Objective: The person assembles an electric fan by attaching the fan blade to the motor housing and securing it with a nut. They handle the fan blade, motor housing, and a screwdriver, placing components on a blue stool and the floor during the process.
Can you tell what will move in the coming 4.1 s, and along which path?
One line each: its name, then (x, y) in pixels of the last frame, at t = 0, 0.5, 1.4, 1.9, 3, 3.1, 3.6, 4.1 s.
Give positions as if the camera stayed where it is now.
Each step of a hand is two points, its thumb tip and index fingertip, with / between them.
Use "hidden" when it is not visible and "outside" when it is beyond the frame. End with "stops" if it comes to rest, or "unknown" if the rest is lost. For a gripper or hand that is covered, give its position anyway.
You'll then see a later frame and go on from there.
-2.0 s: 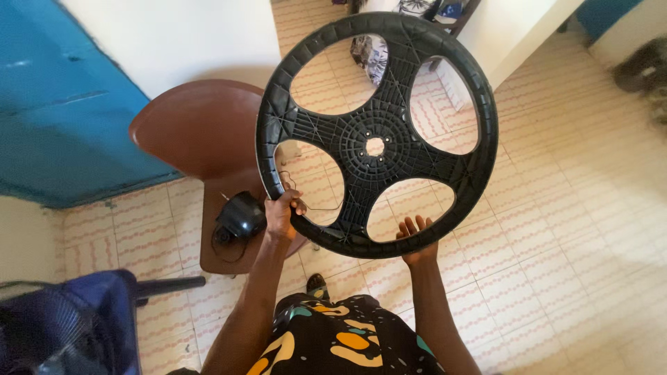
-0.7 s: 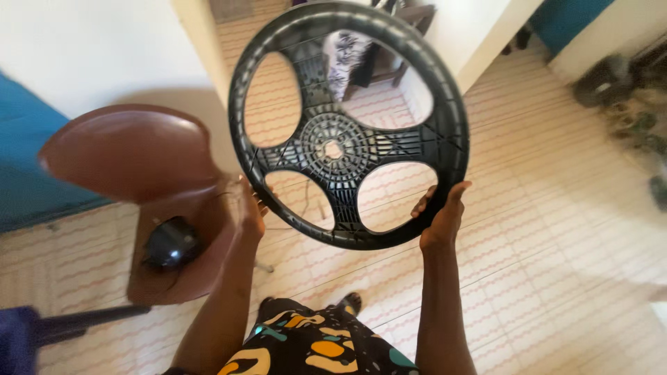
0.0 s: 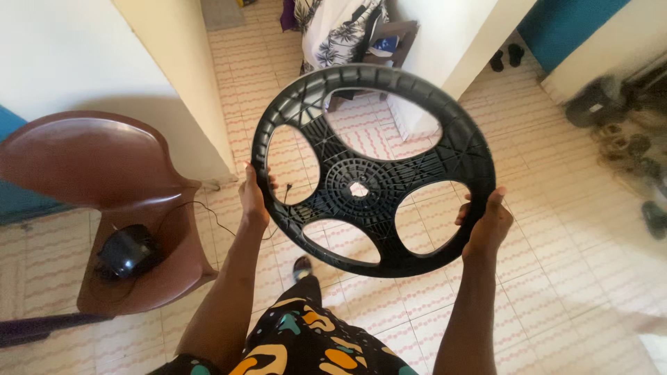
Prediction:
round black fan base: (361, 186) (405, 129) (412, 106) (403, 117) (375, 128) (375, 130) (371, 148) (372, 154)
left hand: (247, 165)/(269, 170) (292, 147)/(313, 151) (323, 117)/(344, 121) (326, 151)/(348, 146) (341, 171)/(349, 161) (341, 173)/(349, 163) (342, 176)/(352, 171) (355, 162)/(364, 165)
right hand: (506, 190)/(470, 200) (522, 181)/(487, 183) (495, 115)/(484, 125) (467, 102)/(477, 98) (432, 115)/(427, 121) (437, 113)/(429, 117) (442, 111)/(433, 110) (438, 135)/(432, 136)

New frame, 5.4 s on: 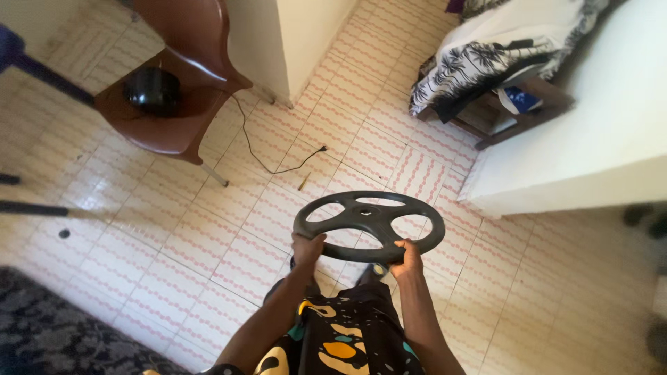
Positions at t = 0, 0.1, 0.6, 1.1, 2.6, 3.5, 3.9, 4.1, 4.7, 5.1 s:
round black fan base: (367, 217) (374, 220) (386, 245) (361, 225) (343, 211) stops
left hand: (325, 234)/(299, 233) (334, 242)/(323, 247) (360, 274)/(357, 280) (349, 261)/(341, 264) (378, 246)/(378, 245) (256, 320)/(265, 313) (186, 330)/(199, 321) (145, 304)/(159, 297) (29, 210)/(49, 207) outside
right hand: (399, 241)/(401, 238) (408, 244)/(412, 241) (421, 245)/(417, 246) (393, 235)/(392, 234) (395, 233)/(392, 232) (266, 319)/(270, 321) (202, 317)/(213, 319) (156, 296)/(171, 295) (53, 204)/(67, 210) outside

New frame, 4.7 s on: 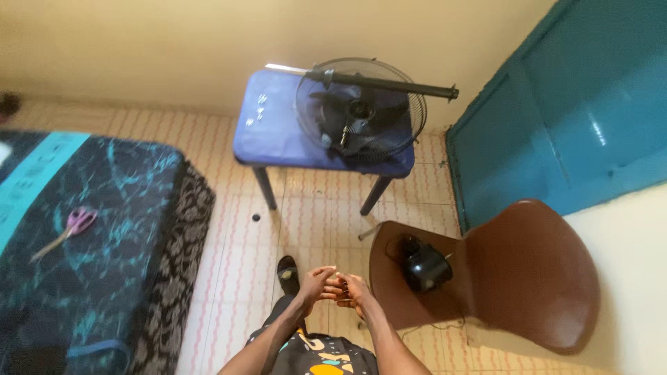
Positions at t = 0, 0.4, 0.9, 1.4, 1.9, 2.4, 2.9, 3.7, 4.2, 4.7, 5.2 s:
black fan pole with metal tip: (365, 81) (365, 81) (365, 81) (365, 81) (365, 81) (373, 95) (376, 116) (422, 240) (446, 252) (440, 261) (437, 276)
left hand: (333, 269)/(336, 270) (341, 201)/(345, 203) (344, 128)/(349, 131) (350, 99)/(353, 106) (343, 87)/(343, 99) (350, 84)/(354, 99) (365, 95)/(365, 106) (426, 219)/(419, 226) (447, 228)/(437, 238) (438, 242)/(428, 247) (438, 259)/(427, 261)
right hand: (340, 273)/(338, 281) (344, 207)/(341, 214) (348, 137)/(346, 141) (372, 106)/(366, 115) (394, 91)/(388, 103) (404, 111)/(397, 114) (402, 146)/(394, 149) (429, 291)/(416, 281) (455, 291)/(440, 289) (450, 296)/(433, 295) (449, 310)/(431, 310)

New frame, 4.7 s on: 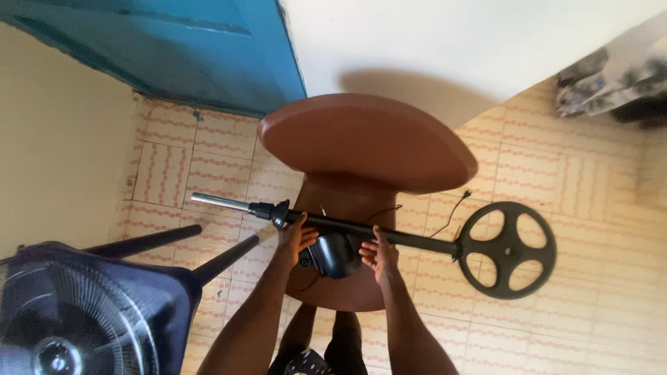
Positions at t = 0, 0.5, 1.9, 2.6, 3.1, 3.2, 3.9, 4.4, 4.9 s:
black fan pole with metal tip: (329, 224) (343, 208) (293, 183) stops
small yellow screwdriver: hidden hidden (458, 224) (458, 224) (458, 224) (458, 224) (458, 224) (459, 231) (509, 251)
left hand: (304, 215)/(306, 220) (321, 202)/(321, 208) (380, 267)/(376, 265) (518, 305)/(514, 307) (528, 294)/(525, 296) (522, 287)/(519, 288) (478, 253)/(474, 254) (459, 234)/(456, 240) (503, 259)/(496, 255)
right hand: (376, 229)/(369, 241) (382, 209)/(377, 222) (387, 282)/(383, 279) (535, 316)/(520, 310) (537, 302)/(526, 293) (527, 296)/(520, 286) (474, 257)/(471, 252) (460, 242)/(455, 239) (510, 262)/(499, 259)

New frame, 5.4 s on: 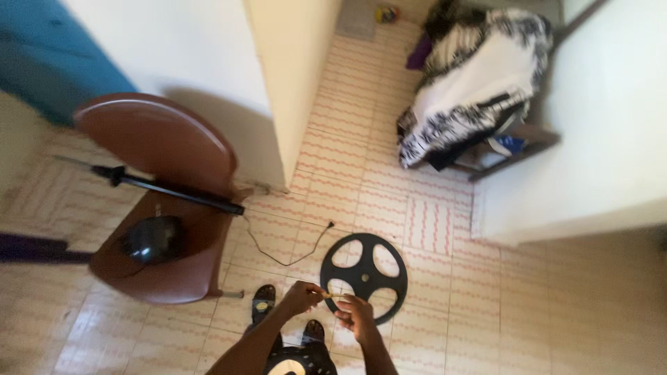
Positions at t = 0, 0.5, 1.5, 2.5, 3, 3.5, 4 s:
small yellow screwdriver: (332, 296) (279, 318) outside outside outside outside outside
left hand: (324, 294)/(324, 295) (266, 321)/(269, 319) outside outside outside outside outside
right hand: (348, 294)/(344, 295) (298, 305)/(295, 314) outside outside outside outside outside

